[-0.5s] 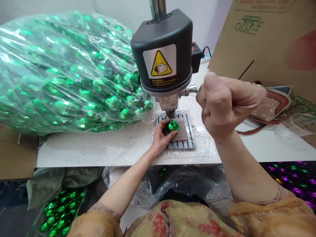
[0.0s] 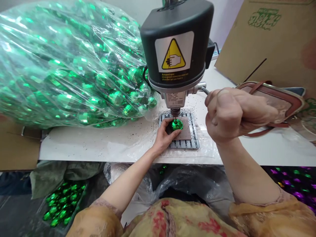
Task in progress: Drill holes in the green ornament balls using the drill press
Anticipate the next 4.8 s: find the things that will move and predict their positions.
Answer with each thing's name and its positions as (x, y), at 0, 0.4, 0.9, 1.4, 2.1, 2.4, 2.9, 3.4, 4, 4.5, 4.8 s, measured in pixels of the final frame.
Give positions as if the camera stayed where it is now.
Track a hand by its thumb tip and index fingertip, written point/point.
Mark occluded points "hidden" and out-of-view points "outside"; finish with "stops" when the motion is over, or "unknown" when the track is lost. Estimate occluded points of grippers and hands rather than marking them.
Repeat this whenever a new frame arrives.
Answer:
drill press feed lever: (205, 91) (205, 92) (208, 88) (209, 87) (207, 88) (208, 87) (211, 87) (212, 87) (215, 86) stops
green ornament ball: (176, 125) (176, 125) (174, 127) (163, 169) hidden hidden hidden hidden hidden hidden hidden
green ornament ball: hidden hidden hidden hidden hidden hidden (149, 103) (164, 127) (169, 122) (176, 125) (176, 125)
left hand: (182, 130)/(174, 120) (182, 129)/(174, 120) (179, 131)/(171, 123) (168, 179)/(169, 171) (156, 101)/(160, 99) (156, 97)/(157, 94) (153, 109)/(157, 104) (170, 132)/(166, 118) (171, 123)/(167, 115) (181, 131)/(174, 118) (182, 130)/(175, 118)
right hand: (216, 94)/(227, 121) (213, 103)/(226, 123) unknown

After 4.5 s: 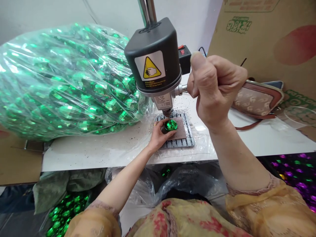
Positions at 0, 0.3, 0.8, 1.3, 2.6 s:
drill press feed lever: (187, 88) (186, 89) (185, 91) (185, 93) (184, 94)
green ornament ball: (171, 126) (171, 126) (172, 126) (172, 126) (166, 172)
left hand: (176, 131)/(169, 119) (177, 130)/(170, 119) (177, 131)/(170, 119) (177, 130)/(170, 119) (168, 180)/(168, 175)
right hand: (194, 57)/(199, 93) (194, 71)/(200, 104) (192, 88)/(204, 112) (194, 98)/(209, 117) (207, 45)/(202, 83)

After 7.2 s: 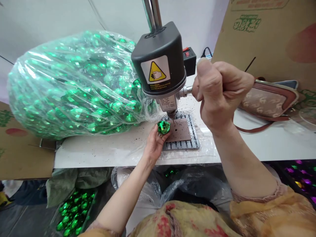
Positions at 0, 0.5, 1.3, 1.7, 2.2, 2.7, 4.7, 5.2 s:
drill press feed lever: (191, 90) (191, 90) (192, 90) (191, 90) (190, 94) (192, 97) (189, 89) (189, 90)
green ornament ball: (164, 128) (169, 126) (175, 126) (176, 126) (175, 126) (175, 126) hidden hidden
left hand: (159, 125)/(161, 123) (171, 128)/(166, 121) (180, 129)/(175, 120) stops
right hand: (199, 63)/(205, 99) (202, 63)/(206, 99) (198, 64)/(207, 98) (198, 79)/(206, 109) (198, 95)/(213, 116) (194, 110)/(211, 124) (199, 64)/(202, 100) (199, 65)/(202, 101)

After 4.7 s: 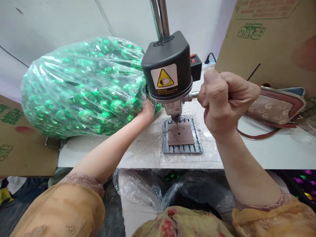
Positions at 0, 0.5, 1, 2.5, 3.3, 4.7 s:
drill press feed lever: (197, 95) (196, 96) (195, 95) (198, 96) (197, 95) (199, 103)
green ornament ball: hidden hidden (153, 104) (178, 130) stops
right hand: (207, 73)/(209, 106) (207, 73)/(209, 107) (206, 75)/(211, 107) (208, 77)/(214, 107) (204, 61)/(208, 99) (198, 114)/(217, 129)

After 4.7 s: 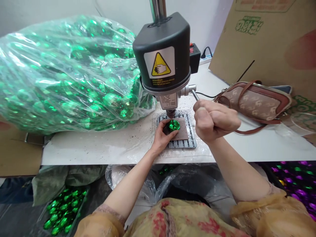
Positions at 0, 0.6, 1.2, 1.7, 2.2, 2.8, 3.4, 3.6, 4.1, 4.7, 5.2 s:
drill press feed lever: (196, 96) (196, 90) (195, 91) (197, 86) stops
green ornament ball: (174, 126) (170, 176) hidden hidden hidden hidden hidden hidden hidden hidden hidden
green ornament ball: hidden hidden hidden hidden hidden hidden hidden hidden hidden (142, 107) (153, 113)
left hand: (179, 130)/(171, 121) (170, 181)/(174, 178) (197, 214)/(194, 209) (144, 106)/(151, 107) (146, 97)/(152, 85) (126, 86)/(130, 85) (130, 104)/(135, 101) (137, 107)/(146, 102) (143, 109)/(145, 107) (145, 112)/(151, 104) (156, 117)/(157, 112)
right hand: (194, 109)/(212, 124) (209, 54)/(214, 95) (211, 54)/(212, 96) (210, 57)/(206, 99) (211, 58)/(206, 100) (211, 59)/(205, 101) (209, 61)/(206, 101) (210, 59)/(205, 101) (208, 61)/(205, 101) (210, 61)/(207, 100) (211, 60)/(209, 99)

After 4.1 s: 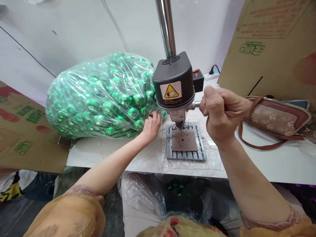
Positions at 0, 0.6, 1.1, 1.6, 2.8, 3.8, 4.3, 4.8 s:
green ornament ball: hidden (155, 118) (164, 124) (172, 136) (181, 135) stops
left hand: (155, 120)/(157, 118) (157, 123)/(162, 115) (167, 127)/(168, 123) (168, 132)/(168, 131) (185, 141)/(177, 132) (187, 141)/(179, 133) stops
right hand: (206, 89)/(208, 116) (207, 90)/(209, 115) (207, 90)/(211, 115) (207, 91)/(214, 113) (207, 95)/(213, 116) (201, 84)/(211, 111) (206, 103)/(213, 125) (207, 113)/(217, 129)

